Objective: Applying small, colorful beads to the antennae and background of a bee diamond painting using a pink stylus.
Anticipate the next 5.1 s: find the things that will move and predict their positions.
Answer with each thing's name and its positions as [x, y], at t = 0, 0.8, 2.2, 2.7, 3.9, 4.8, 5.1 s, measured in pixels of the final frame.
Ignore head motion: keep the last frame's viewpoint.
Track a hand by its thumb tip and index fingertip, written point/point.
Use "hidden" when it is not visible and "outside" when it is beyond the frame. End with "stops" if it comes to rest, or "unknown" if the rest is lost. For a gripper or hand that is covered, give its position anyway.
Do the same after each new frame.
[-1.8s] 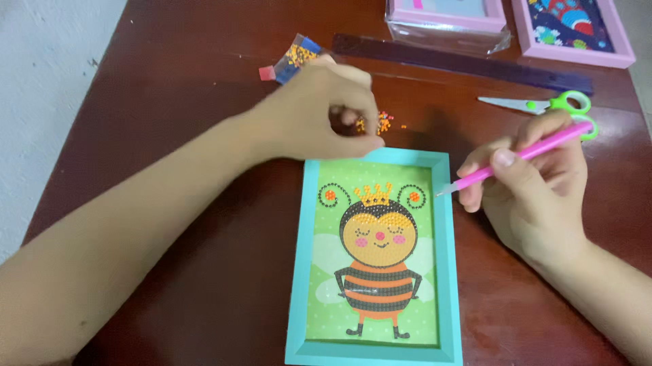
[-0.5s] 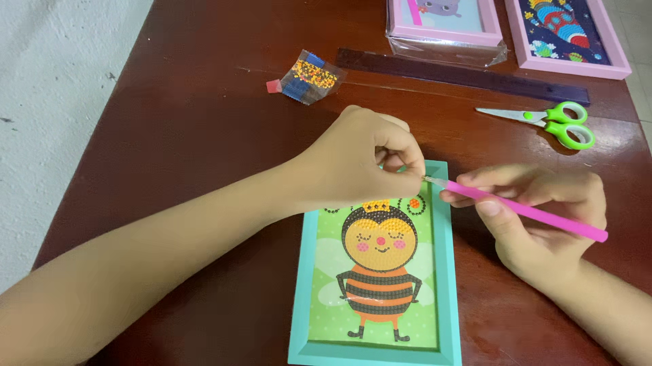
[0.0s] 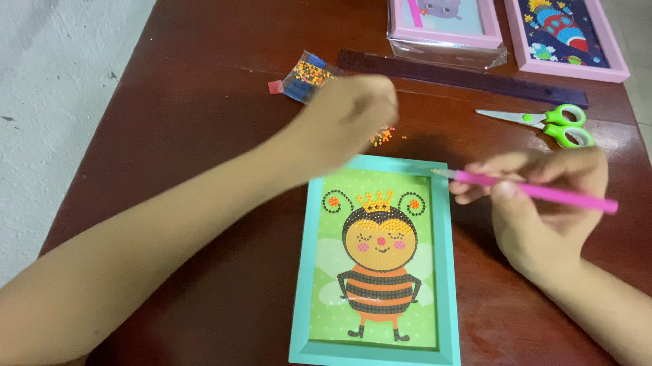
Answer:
pink stylus pen: [526, 190] [429, 70] [478, 124] [489, 223] [481, 227] [480, 223] [511, 165]
left hand: [389, 107]/[375, 127] [355, 111]/[350, 123] [363, 148]/[314, 129] [357, 154]/[310, 136] [359, 154]/[312, 134] [359, 156]/[312, 136] [360, 150]/[313, 134]
right hand: [500, 186]/[541, 175] [410, 80]/[416, 78] [457, 130]/[473, 112] [454, 224]/[485, 215] [449, 227]/[472, 218] [448, 226]/[471, 216] [492, 162]/[510, 157]

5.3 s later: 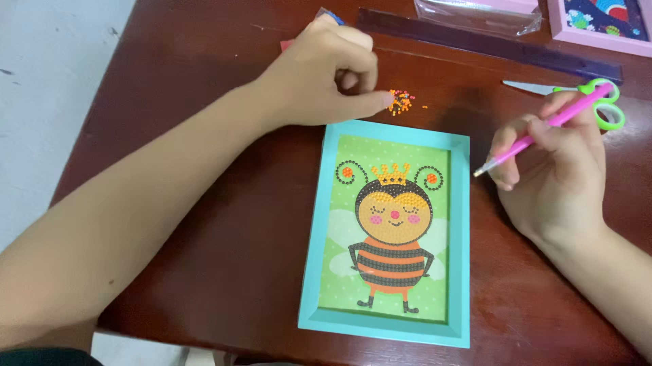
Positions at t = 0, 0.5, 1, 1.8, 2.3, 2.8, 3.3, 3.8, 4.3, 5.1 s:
pink stylus pen: [544, 129] [557, 124] [535, 147] [567, 145] [568, 147] [565, 146] [572, 153] [564, 149] [563, 147] [567, 119]
teal-framed bee diamond painting: [391, 228] [391, 228] [397, 222] [410, 218] [412, 221] [411, 219] [413, 221] [410, 218] [411, 217] [403, 241]
left hand: [387, 101]/[346, 98] [350, 145]/[351, 116] [343, 137]/[360, 112] [345, 121]/[349, 97] [345, 127]/[345, 105] [345, 125]/[344, 105] [345, 126]/[344, 109] [346, 125]/[342, 107] [345, 125]/[342, 105] [333, 124]/[348, 124]
right hand: [531, 126]/[545, 117] [522, 132]/[543, 118] [507, 141]/[505, 129] [538, 151]/[545, 139] [540, 159]/[549, 140] [538, 154]/[545, 140] [547, 162]/[551, 147] [535, 157]/[542, 139] [533, 154]/[541, 139] [529, 118]/[547, 105]

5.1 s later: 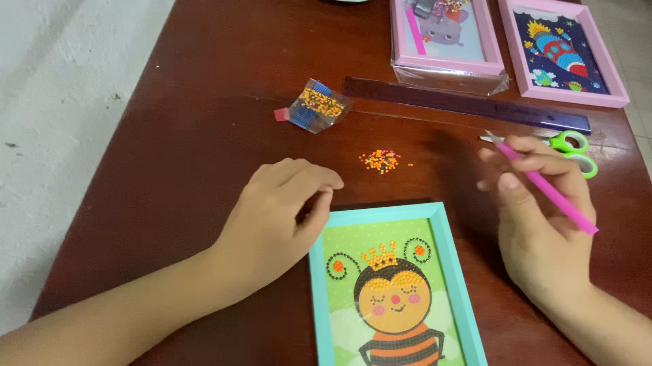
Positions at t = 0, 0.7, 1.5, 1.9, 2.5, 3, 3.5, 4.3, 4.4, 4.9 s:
pink stylus pen: [541, 183] [439, 106] [414, 123] [423, 117] [467, 164] [471, 245] [463, 247] [459, 248] stops
teal-framed bee diamond painting: [397, 312] [382, 291] stops
left hand: [322, 193]/[336, 193] [331, 190]/[337, 193] [375, 314]/[354, 314] [390, 330]/[362, 338] [401, 346]/[388, 300] [334, 208]/[342, 190] [325, 201]/[339, 192] [323, 198]/[339, 191] stops
right hand: [506, 180]/[521, 170] [412, 125]/[421, 115] [391, 144]/[399, 136] [398, 137]/[407, 133] [438, 186]/[445, 182] [428, 258]/[436, 250] [423, 261]/[426, 251] [419, 262]/[423, 252] stops

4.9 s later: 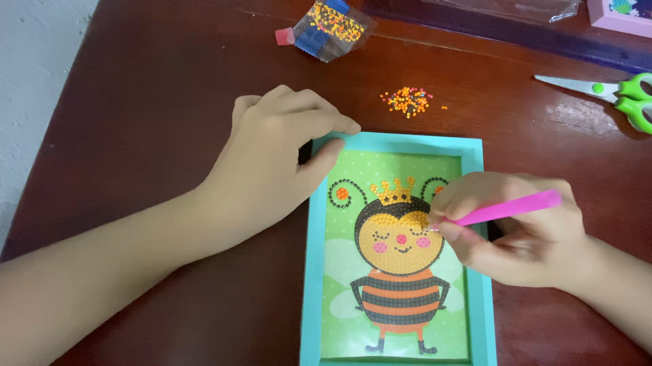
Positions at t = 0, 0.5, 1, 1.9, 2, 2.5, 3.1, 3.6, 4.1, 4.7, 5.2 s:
pink stylus pen: [496, 211] [567, 47] [475, 51] [469, 53] [480, 44] [514, 137] [489, 207] [487, 208] [484, 208] [529, 145] outside
right hand: [444, 225]/[451, 217] [520, 70]/[536, 62] [433, 77]/[448, 74] [432, 76]/[445, 71] [439, 71]/[455, 63] [461, 170]/[475, 167] [435, 222]/[444, 214] [434, 223]/[441, 215] [432, 225]/[440, 217] [480, 178]/[491, 164] [536, 18]/[556, 2]

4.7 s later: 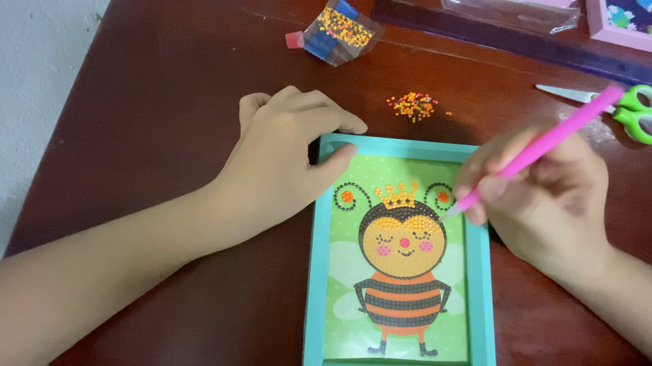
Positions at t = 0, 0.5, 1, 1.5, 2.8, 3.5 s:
pink stylus pen: [532, 154] [587, 10] [485, 49] [477, 55] [542, 218] [520, 228]
right hand: [483, 185]/[494, 171] [540, 30]/[560, 16] [443, 76]/[470, 54] [441, 77]/[461, 61] [477, 230]/[514, 216] [465, 235]/[489, 219]

